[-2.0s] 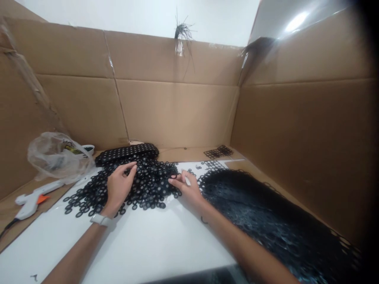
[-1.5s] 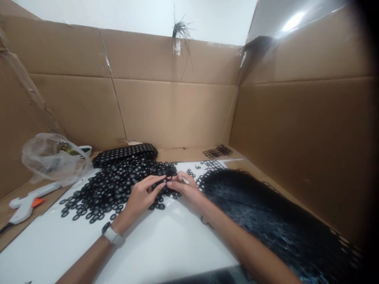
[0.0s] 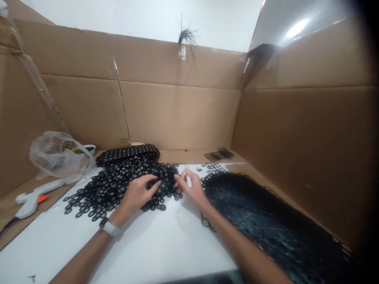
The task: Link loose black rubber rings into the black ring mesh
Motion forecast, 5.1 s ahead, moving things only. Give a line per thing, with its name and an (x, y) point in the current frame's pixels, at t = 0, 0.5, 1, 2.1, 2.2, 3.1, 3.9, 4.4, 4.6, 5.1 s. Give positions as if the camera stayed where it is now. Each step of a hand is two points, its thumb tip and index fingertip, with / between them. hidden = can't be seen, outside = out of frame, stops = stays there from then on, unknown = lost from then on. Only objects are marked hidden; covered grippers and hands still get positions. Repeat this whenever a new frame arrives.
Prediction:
white pen-like tool: (189, 181) (189, 178) (190, 175) (181, 179) (182, 183) (183, 185) (185, 186) (186, 181) (188, 181) hidden
black rubber ring mesh strip: hidden (180, 190) (193, 215) (194, 223) (195, 225) (193, 225) (192, 224) (192, 222) stops
left hand: (159, 182)/(158, 179) (166, 202)/(175, 196) (182, 242)/(189, 230) (163, 185)/(167, 182) (163, 186)/(167, 184) (150, 174)/(150, 168) (162, 186)/(165, 186) (164, 186)/(164, 180) (169, 192)/(170, 184) (164, 185)/(167, 189)
right hand: (176, 175)/(183, 181) (183, 164)/(182, 173) (178, 172)/(184, 177) (167, 187)/(178, 180) (168, 187)/(178, 182) (169, 186)/(180, 185) (169, 189)/(182, 185) (172, 186)/(183, 181) (172, 186)/(185, 181) (168, 192)/(177, 188)

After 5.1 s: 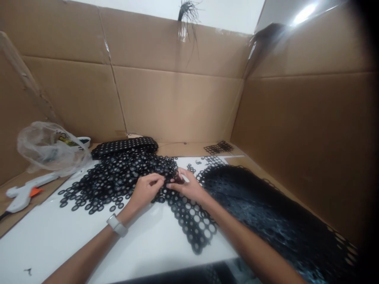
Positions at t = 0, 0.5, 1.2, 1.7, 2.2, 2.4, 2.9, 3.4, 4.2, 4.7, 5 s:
white pen-like tool: hidden hidden (184, 180) (190, 173) (186, 177) (185, 179) (191, 172) (185, 179) (186, 176) (187, 178) (180, 183)
black rubber ring mesh strip: (189, 213) (189, 210) (189, 209) (186, 205) (184, 202) (184, 205) (185, 202) (181, 199) (180, 197) (179, 195) (176, 201)
left hand: (162, 178)/(166, 182) (159, 175)/(160, 170) (144, 164)/(147, 165) (167, 184)/(168, 178) (162, 176)/(163, 179) (145, 164)/(146, 165) (167, 184)/(170, 176) (164, 182)/(168, 179) (164, 181)/(166, 175) (164, 181)/(167, 181) (145, 166)/(147, 167)
right hand: (166, 185)/(176, 181) (171, 188)/(180, 178) (170, 185)/(181, 180) (172, 184)/(185, 175) (168, 181)/(183, 178) (168, 183)/(182, 178) (173, 179)/(188, 175) (168, 185)/(177, 179) (170, 186)/(179, 178) (168, 185)/(183, 180) (169, 193)/(177, 184)

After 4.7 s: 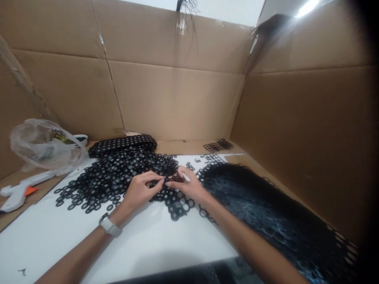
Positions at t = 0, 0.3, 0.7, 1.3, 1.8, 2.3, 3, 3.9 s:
white pen-like tool: (186, 177) (179, 182) (188, 174) (186, 176) (181, 180) (186, 175) (180, 181) hidden
black rubber ring mesh strip: (178, 194) (175, 200) (176, 194) (175, 192) (177, 197) (177, 191) (170, 185) (175, 179)
left hand: (163, 180)/(166, 180) (144, 164)/(145, 165) (164, 183)/(166, 176) (163, 182)/(167, 178) (146, 167)/(147, 168) (165, 184)/(167, 178) (159, 182)/(160, 188) (164, 179)/(166, 171)
right hand: (167, 184)/(182, 179) (168, 191)/(176, 183) (169, 183)/(183, 176) (167, 185)/(182, 178) (170, 189)/(178, 180) (169, 181)/(179, 175) (167, 187)/(175, 181) (169, 180)/(174, 169)

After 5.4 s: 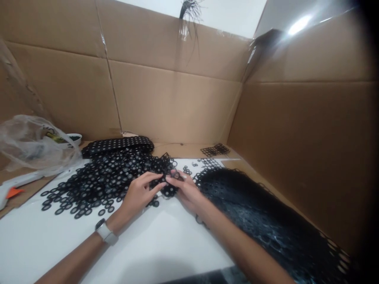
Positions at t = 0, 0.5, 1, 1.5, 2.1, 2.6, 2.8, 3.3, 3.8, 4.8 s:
left hand: (164, 184)/(164, 176) (153, 173)/(156, 182) (158, 179)/(160, 174) (157, 179)/(160, 180) (157, 179)/(158, 173) (159, 182)/(163, 176) (159, 183)/(164, 179) (161, 186)/(165, 186) (161, 188)/(165, 192) (141, 169)/(142, 161)
right hand: (167, 180)/(171, 173) (162, 186)/(167, 178) (163, 183)/(171, 178) (162, 185)/(167, 179) (165, 181)/(171, 176) (164, 183)/(168, 177) (163, 185)/(167, 178) (163, 187)/(166, 179) (163, 190)/(165, 181) (166, 180)/(169, 175)

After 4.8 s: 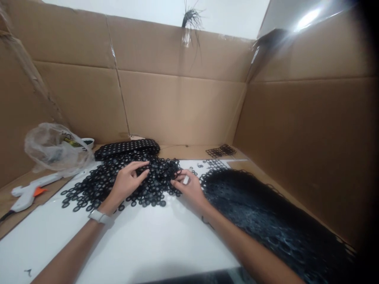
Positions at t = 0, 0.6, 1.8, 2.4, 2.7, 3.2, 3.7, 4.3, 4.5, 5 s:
white pen-like tool: (185, 180) (201, 174) (190, 174) (184, 179) (183, 182) (178, 182) (179, 182) (187, 181) (185, 186) (185, 188)
left hand: (148, 171)/(149, 163) (153, 173)/(154, 168) (164, 175)/(166, 164) (164, 179)/(165, 171) (163, 179)/(164, 174) (163, 184)/(165, 182) (157, 178)/(159, 181) (163, 185)/(169, 177) (163, 187)/(169, 181) (152, 174)/(155, 174)
right hand: (172, 182)/(175, 176) (192, 164)/(188, 176) (174, 175)/(175, 173) (168, 182)/(167, 181) (168, 181)/(166, 186) (168, 186)/(165, 187) (167, 190)/(166, 192) (169, 181)/(171, 184) (167, 193)/(169, 186) (169, 189)/(171, 186)

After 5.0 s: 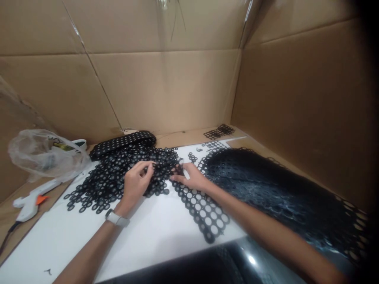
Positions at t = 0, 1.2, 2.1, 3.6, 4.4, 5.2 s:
white pen-like tool: (186, 174) (184, 176) (186, 166) (186, 171) (191, 166) (189, 166)
black rubber ring mesh strip: (200, 204) (196, 204) (194, 197) (194, 202) (193, 195) (188, 191)
left hand: (150, 166)/(154, 165) (162, 174)/(165, 178) (134, 159)/(133, 158) (162, 178)/(164, 179) (129, 158)/(129, 157) (166, 177)/(165, 172)
right hand: (169, 178)/(171, 174) (166, 183)/(169, 182) (170, 172)/(172, 169) (169, 184)/(170, 177) (174, 172)/(174, 166) (171, 176)/(170, 168)

